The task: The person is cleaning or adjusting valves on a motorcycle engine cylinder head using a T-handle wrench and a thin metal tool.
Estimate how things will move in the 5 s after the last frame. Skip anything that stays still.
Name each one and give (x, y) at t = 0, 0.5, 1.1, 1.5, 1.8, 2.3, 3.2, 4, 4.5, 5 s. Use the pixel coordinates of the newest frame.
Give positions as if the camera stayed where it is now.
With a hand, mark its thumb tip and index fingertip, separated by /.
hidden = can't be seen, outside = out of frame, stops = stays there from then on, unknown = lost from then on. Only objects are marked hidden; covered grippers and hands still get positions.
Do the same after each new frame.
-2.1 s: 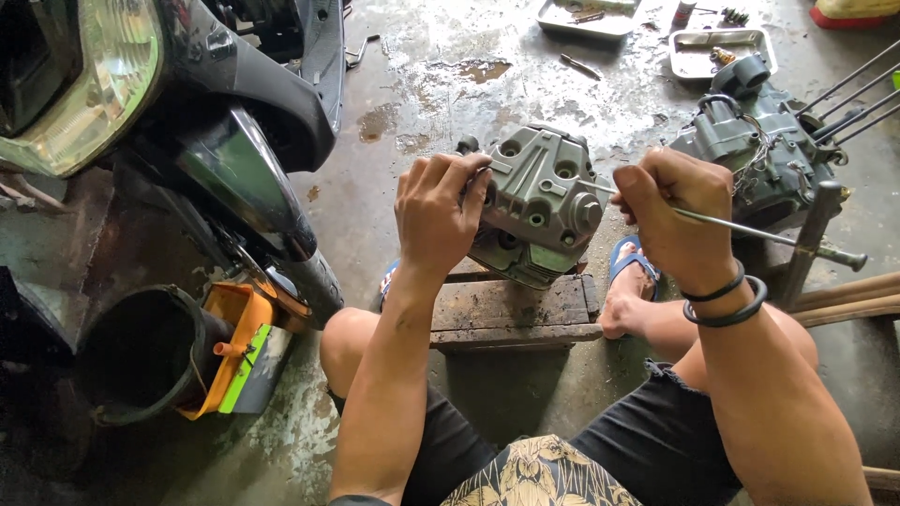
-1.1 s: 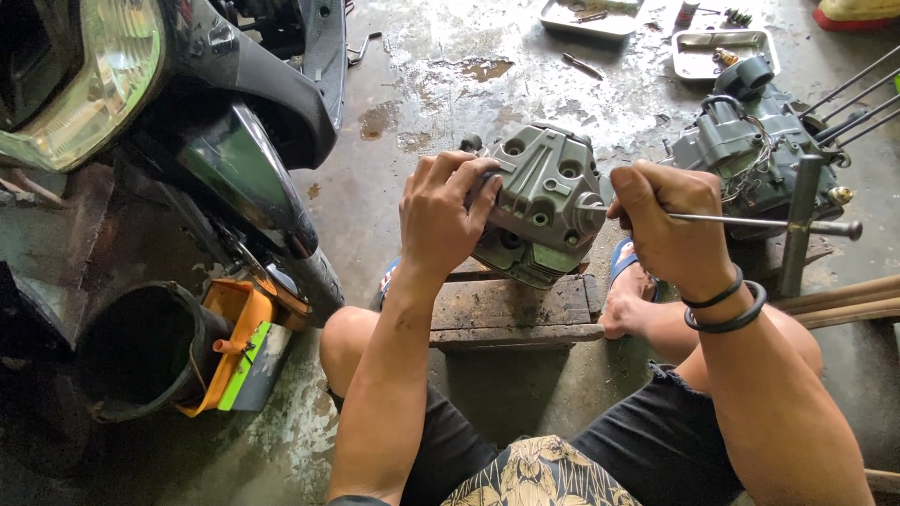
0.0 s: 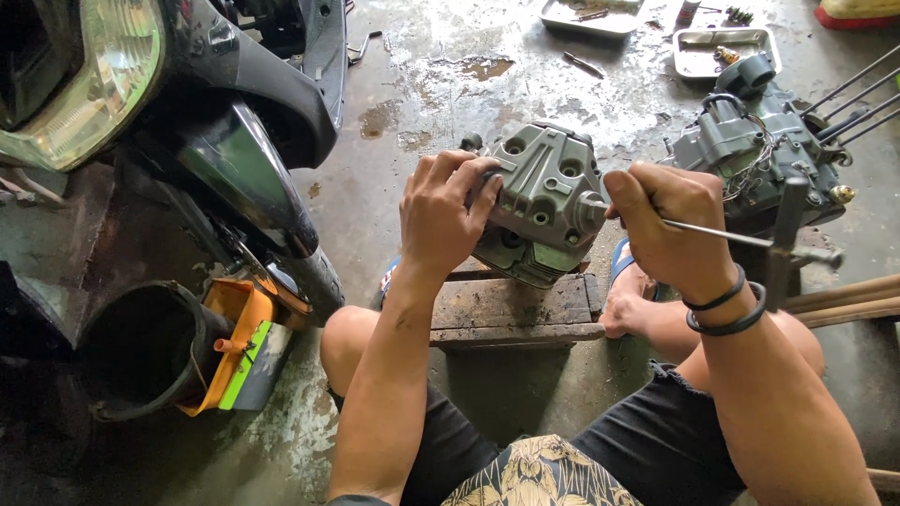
thin metal T-handle tool: (717, 233) (723, 228) (720, 233) (723, 227) (719, 234) (718, 240) (703, 247) (692, 263) (695, 256) (700, 253)
right hand: (614, 166)/(621, 225) (613, 166)/(620, 224) (611, 166)/(625, 227) (612, 166)/(626, 225) (610, 166)/(626, 223) (608, 188)/(618, 226) (593, 212)/(634, 246) (584, 221)/(639, 249) (589, 219)/(644, 246) (592, 217)/(648, 245)

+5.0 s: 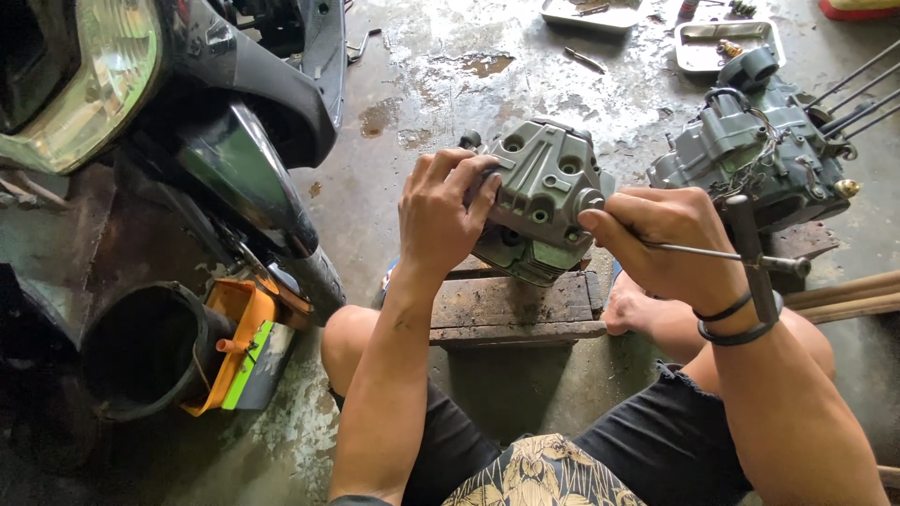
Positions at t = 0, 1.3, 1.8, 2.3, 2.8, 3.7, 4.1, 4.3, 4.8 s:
grey metal cylinder head: (539, 198) (538, 198) (535, 197) (534, 197) (529, 189) (519, 194) (528, 193) (527, 195) (519, 190)
thin metal T-handle tool: (700, 250) (745, 233) (672, 182) (632, 168) (634, 187) (639, 302) (643, 232) (635, 212) (638, 239)
left hand: (495, 179)/(492, 161) (495, 180)/(492, 160) (600, 255)/(581, 198) (573, 276)/(507, 202) (506, 273)/(484, 174) (442, 238)/(453, 178) (520, 272)/(464, 165) (550, 276)/(466, 178) (501, 253)/(448, 149)
right hand: (591, 215)/(647, 243) (615, 195)/(629, 230) (607, 124)/(627, 116) (579, 120)/(575, 125) (585, 135)/(594, 147) (592, 240)/(589, 230) (592, 178)/(603, 163) (589, 157)/(586, 156) (586, 181)/(586, 184)

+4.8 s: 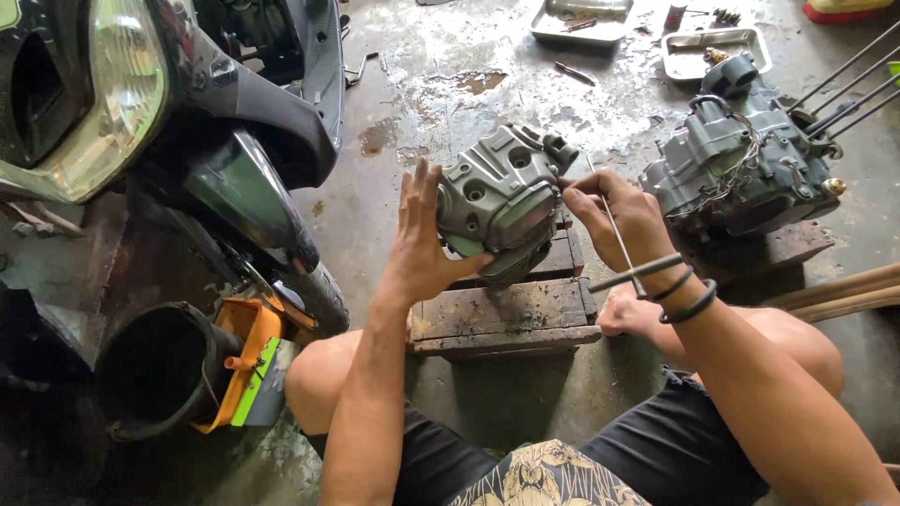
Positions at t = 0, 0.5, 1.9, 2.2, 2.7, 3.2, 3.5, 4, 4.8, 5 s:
grey metal cylinder head: (503, 201) (492, 204) (484, 201) stops
thin metal T-handle tool: (620, 243) (605, 268) (587, 312) (576, 308) (578, 317) (580, 305) (580, 303) (575, 313) stops
left hand: (491, 262)/(434, 165) (461, 256)/(419, 163) (487, 242)/(439, 161) (495, 242)/(442, 159) stops
right hand: (566, 190)/(569, 193) (554, 218)/(556, 206) (544, 272)/(552, 267) (538, 267)/(547, 264) (532, 268)/(540, 268) (547, 255)/(549, 260) (548, 257)/(552, 259) (537, 262)/(542, 264) (537, 269)/(540, 270) (531, 268)/(535, 264)

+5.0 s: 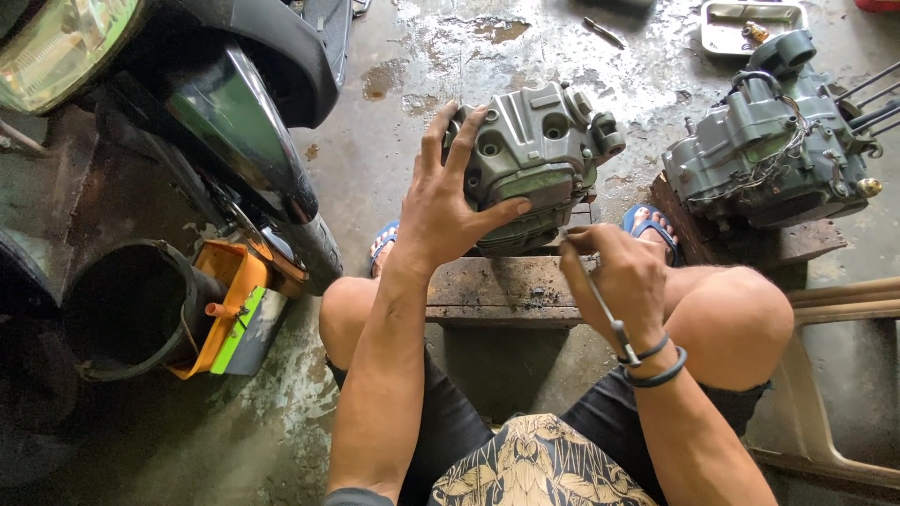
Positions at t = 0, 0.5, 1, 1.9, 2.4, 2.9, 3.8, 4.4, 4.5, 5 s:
thin metal T-handle tool: (600, 299) (605, 292) (615, 289) (634, 285) (612, 291) (620, 290) (608, 294) (614, 291) (620, 292) (613, 297)
right hand: (563, 243)/(568, 239) (565, 237)/(572, 238) (571, 232)/(575, 234) (581, 226)/(584, 228) (558, 235)/(566, 235) (566, 233)/(575, 232) (557, 240)/(565, 239) (562, 243)/(573, 245) (582, 235)/(587, 240) (567, 246)/(575, 248)

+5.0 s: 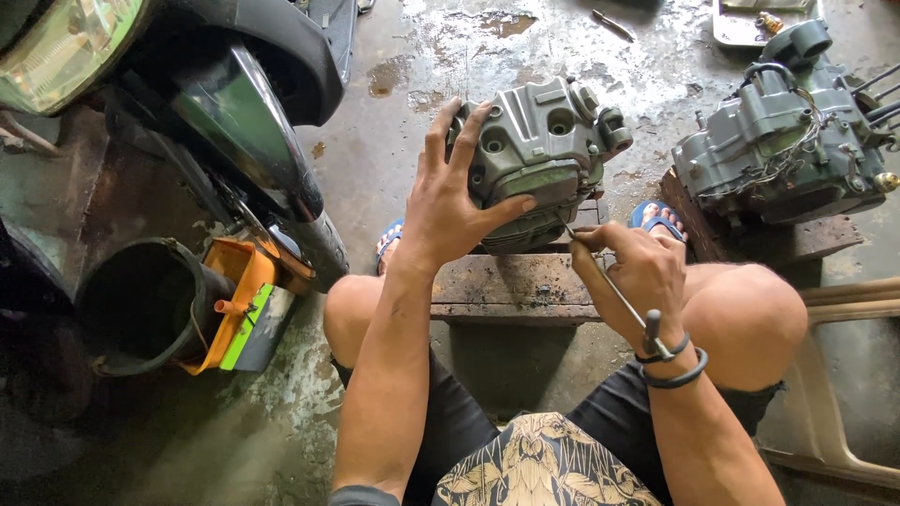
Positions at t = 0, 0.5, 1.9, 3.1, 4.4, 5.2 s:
thin metal T-handle tool: (620, 295) (622, 296) (612, 289) (611, 295) (602, 299) (597, 304)
right hand: (573, 244)/(581, 245) (582, 239)/(586, 240) (564, 242)/(575, 242) (569, 236)/(577, 238) (561, 242)/(565, 244) (554, 247)/(557, 246)

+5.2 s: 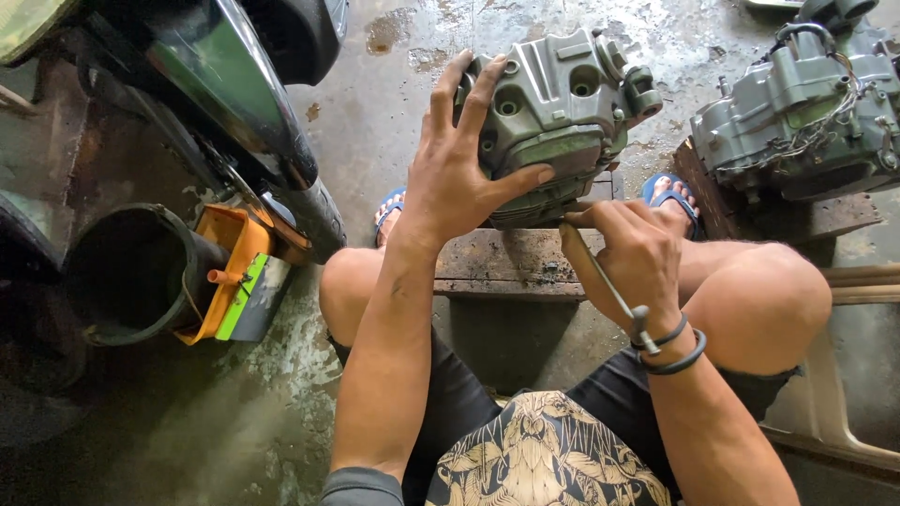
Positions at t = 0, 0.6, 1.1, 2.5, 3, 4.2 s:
thin metal T-handle tool: (610, 287) (615, 285) (630, 273) (627, 274) (600, 286) (631, 284)
left hand: (549, 170)/(499, 64) (546, 169)/(498, 65) (549, 170)/(499, 62) (547, 170)/(499, 64) (549, 168)/(499, 60) (587, 172)/(510, 71)

